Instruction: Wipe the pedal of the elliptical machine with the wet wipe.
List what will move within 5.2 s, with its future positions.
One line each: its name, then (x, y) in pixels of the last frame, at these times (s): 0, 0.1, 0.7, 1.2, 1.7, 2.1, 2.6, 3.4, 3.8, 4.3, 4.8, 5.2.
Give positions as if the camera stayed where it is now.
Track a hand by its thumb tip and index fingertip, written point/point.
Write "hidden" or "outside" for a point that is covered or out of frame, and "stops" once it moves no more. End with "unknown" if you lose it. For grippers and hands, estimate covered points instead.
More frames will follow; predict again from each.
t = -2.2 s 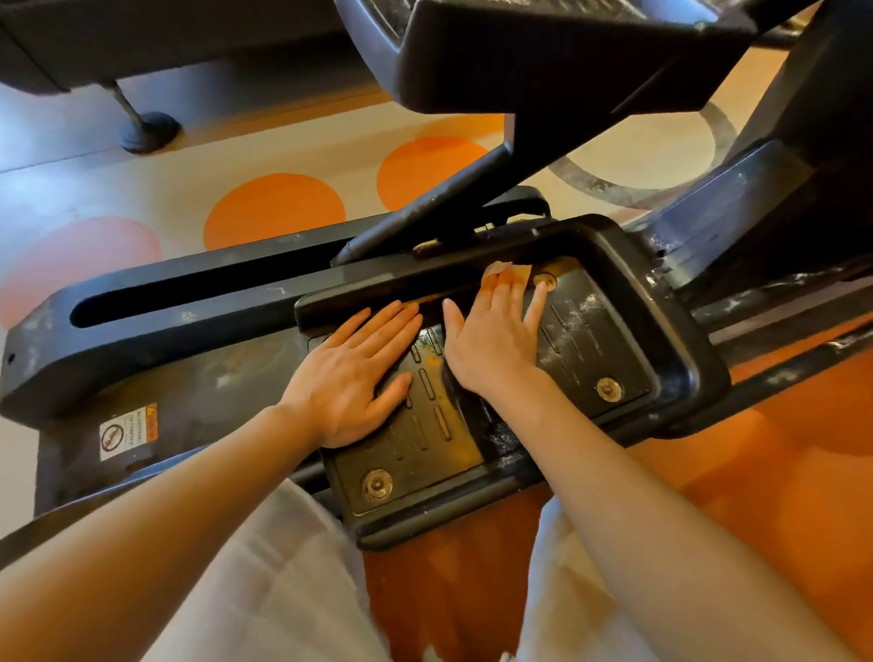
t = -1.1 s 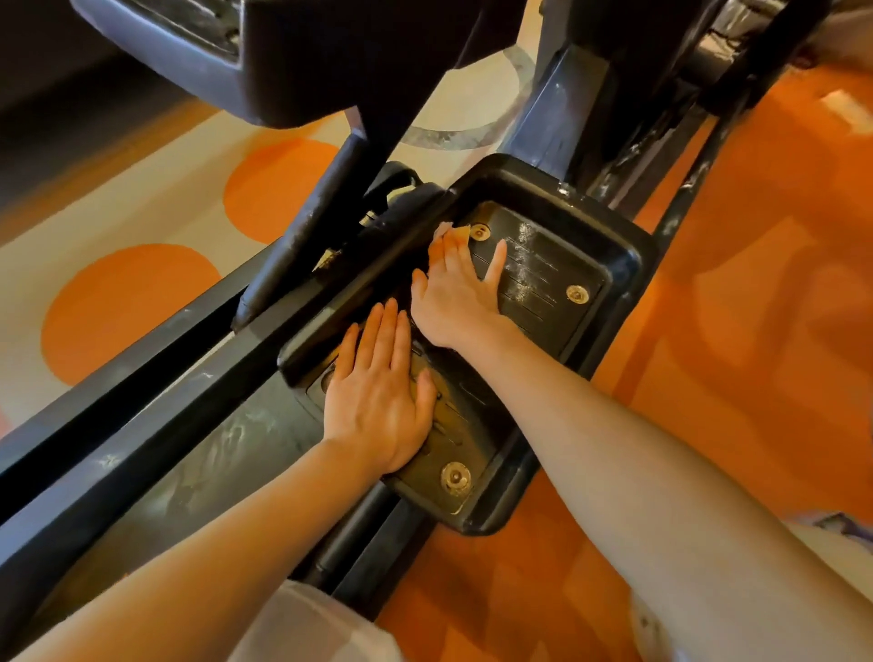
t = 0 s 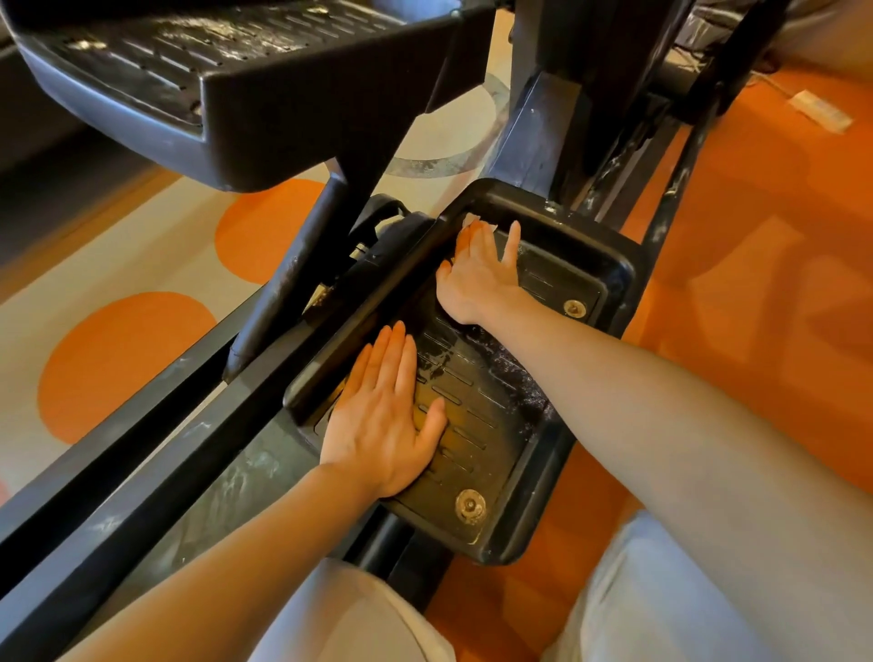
white wet wipe: (475, 229) (475, 229) (492, 229) (489, 228) (544, 254) (588, 280) (577, 299) (567, 282) (552, 288) (540, 280) (523, 284) (509, 274)
right hand: (446, 256)/(464, 222) (448, 255)/(465, 223) (457, 255)/(485, 217) (450, 255)/(476, 215) (477, 287)/(528, 245) (502, 300)/(578, 277) (492, 319)/(558, 302) (494, 296)/(563, 273) (486, 307)/(547, 274) (472, 298)/(528, 265) (468, 312)/(514, 268) (472, 305)/(498, 258)

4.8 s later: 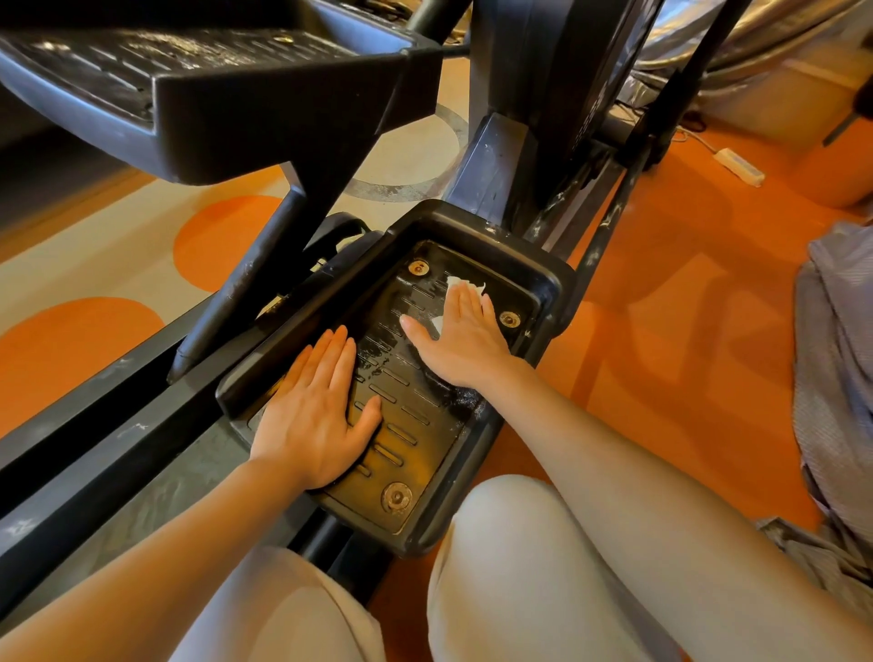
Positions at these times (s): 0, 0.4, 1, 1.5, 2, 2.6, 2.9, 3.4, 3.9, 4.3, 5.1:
white wet wipe: (461, 293) (448, 284) (467, 293) (448, 295) (439, 296) (459, 303) (463, 307) (470, 314) (424, 299) (466, 325) (487, 341)
right hand: (408, 316)/(455, 280) (412, 310)/(440, 270) (419, 312)/(462, 277) (412, 321)/(437, 278) (403, 326)/(428, 286) (417, 327)/(451, 291) (419, 331)/(449, 293) (427, 339)/(460, 300) (397, 327)/(409, 289) (429, 354)/(458, 310) (428, 363)/(474, 339)

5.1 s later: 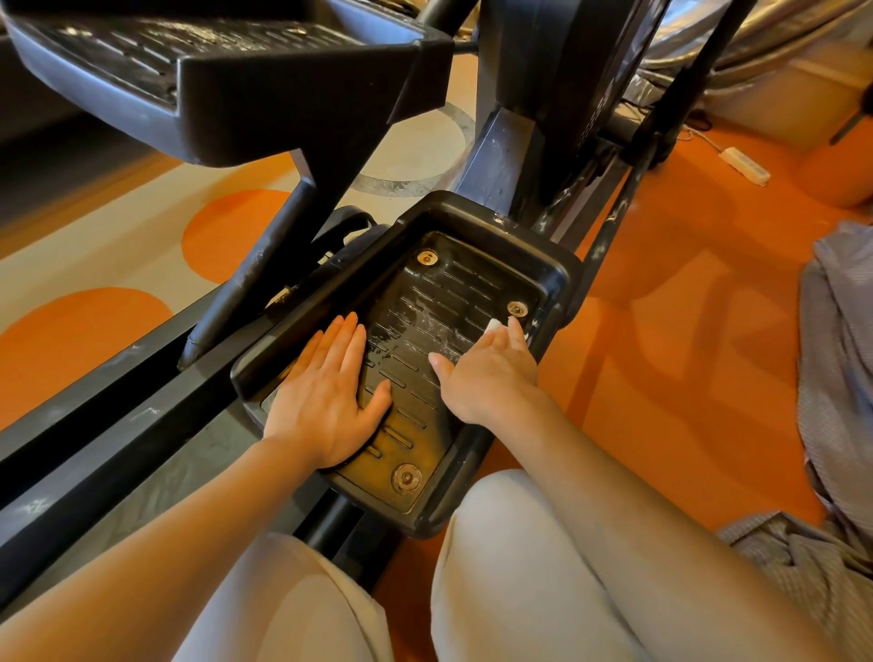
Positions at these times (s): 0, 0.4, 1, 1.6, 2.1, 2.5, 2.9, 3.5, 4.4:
white wet wipe: (495, 329) (445, 311) (442, 319) (431, 324) (405, 311) (435, 338) (406, 320) (437, 347) (449, 361)
right hand: (437, 349)/(482, 328) (410, 343)/(431, 300) (419, 356)/(429, 304) (416, 360)/(419, 315) (418, 345)/(395, 302) (465, 383)/(428, 327) (403, 353)/(394, 309) (444, 383)/(430, 342) (454, 394)/(436, 363)

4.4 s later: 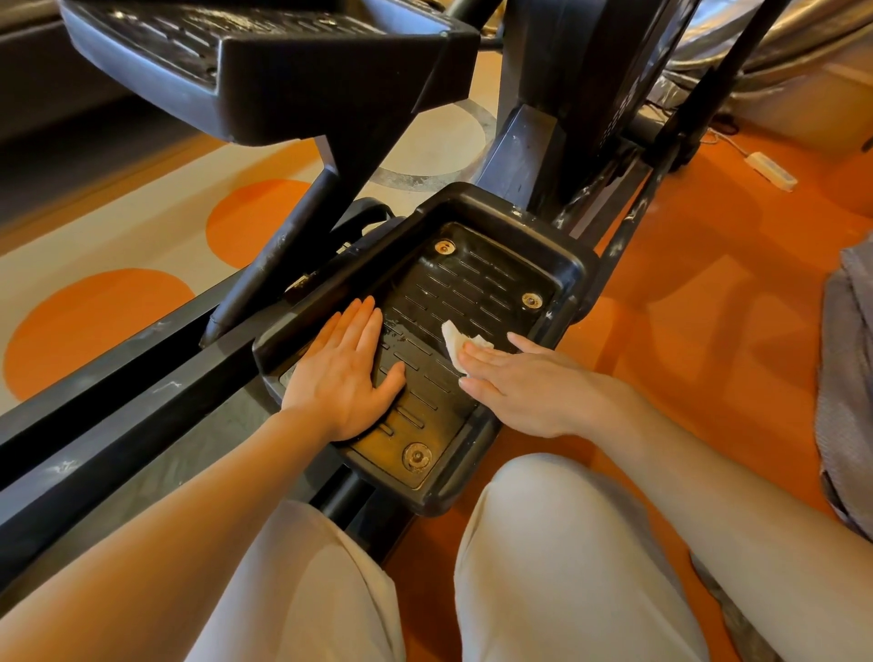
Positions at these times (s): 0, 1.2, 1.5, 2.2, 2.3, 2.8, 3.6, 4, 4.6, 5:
white wet wipe: (462, 345) (416, 332) (386, 311) (405, 332) (391, 322) (424, 375) (401, 366) (395, 368) (386, 360) (386, 372)
left hand: (408, 359)/(380, 299) (404, 357)/(377, 300) (402, 358)/(370, 296) (391, 377)/(369, 306) (391, 377)/(368, 306) (391, 382)/(368, 306) (385, 398)/(368, 313) (380, 408)/(365, 315) (358, 397)/(331, 325) (357, 405)/(325, 316)
right hand: (466, 377)/(450, 348) (419, 377)/(407, 333) (389, 349)/(378, 310) (403, 381)/(393, 331) (386, 369)/(378, 321) (436, 407)/(411, 376) (402, 398)/(381, 362) (402, 403)/(379, 364) (376, 411)/(360, 368) (378, 415)/(357, 379)

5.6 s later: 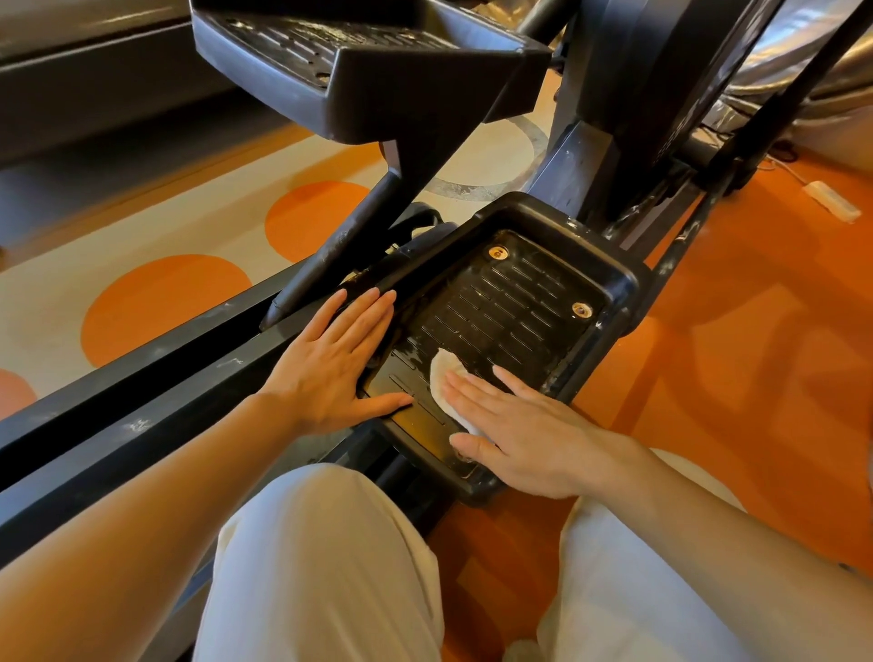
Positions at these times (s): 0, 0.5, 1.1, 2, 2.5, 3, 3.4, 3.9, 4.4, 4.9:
white wet wipe: (450, 382) (407, 348) (409, 373) (404, 395) (433, 428) (463, 442) (450, 416) (474, 407) (475, 419) (489, 433)
left hand: (415, 393)/(392, 305) (414, 392)/(395, 306) (405, 406)/(392, 303) (399, 415)/(394, 304) (400, 418)/(396, 306) (406, 413)/(394, 305) (417, 394)/(400, 330) (413, 391)/(401, 330) (442, 413)/(446, 348) (474, 435)/(493, 384)
right hand: (453, 433)/(437, 376) (413, 391)/(400, 345) (405, 411)/(393, 361) (414, 449)/(389, 393) (432, 495)/(410, 416) (430, 497)/(435, 441) (405, 503)/(438, 409) (399, 465)/(469, 393) (441, 438)/(476, 378) (520, 402)/(541, 347)

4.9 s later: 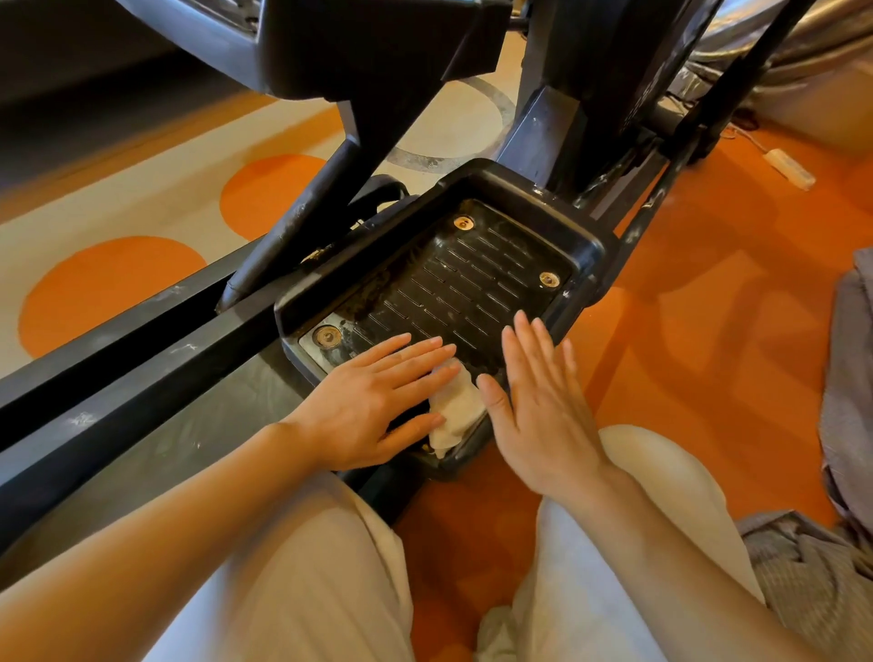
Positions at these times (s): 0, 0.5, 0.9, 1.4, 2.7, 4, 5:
white wet wipe: (456, 407) (478, 402) (516, 357) (528, 343) (518, 321) (545, 281) (551, 276)
left hand: (441, 409)/(459, 357) (476, 403)/(500, 381) (504, 376)/(534, 334) (510, 368)/(542, 322) (523, 352)/(553, 311) (557, 311)/(574, 279) (553, 289)/(561, 262)
right hand: (485, 372)/(507, 316) (501, 365)/(547, 307) (506, 368)/(547, 309) (508, 373)/(564, 310) (498, 372)/(561, 312) (500, 372)/(557, 314) (492, 374)/(557, 313)

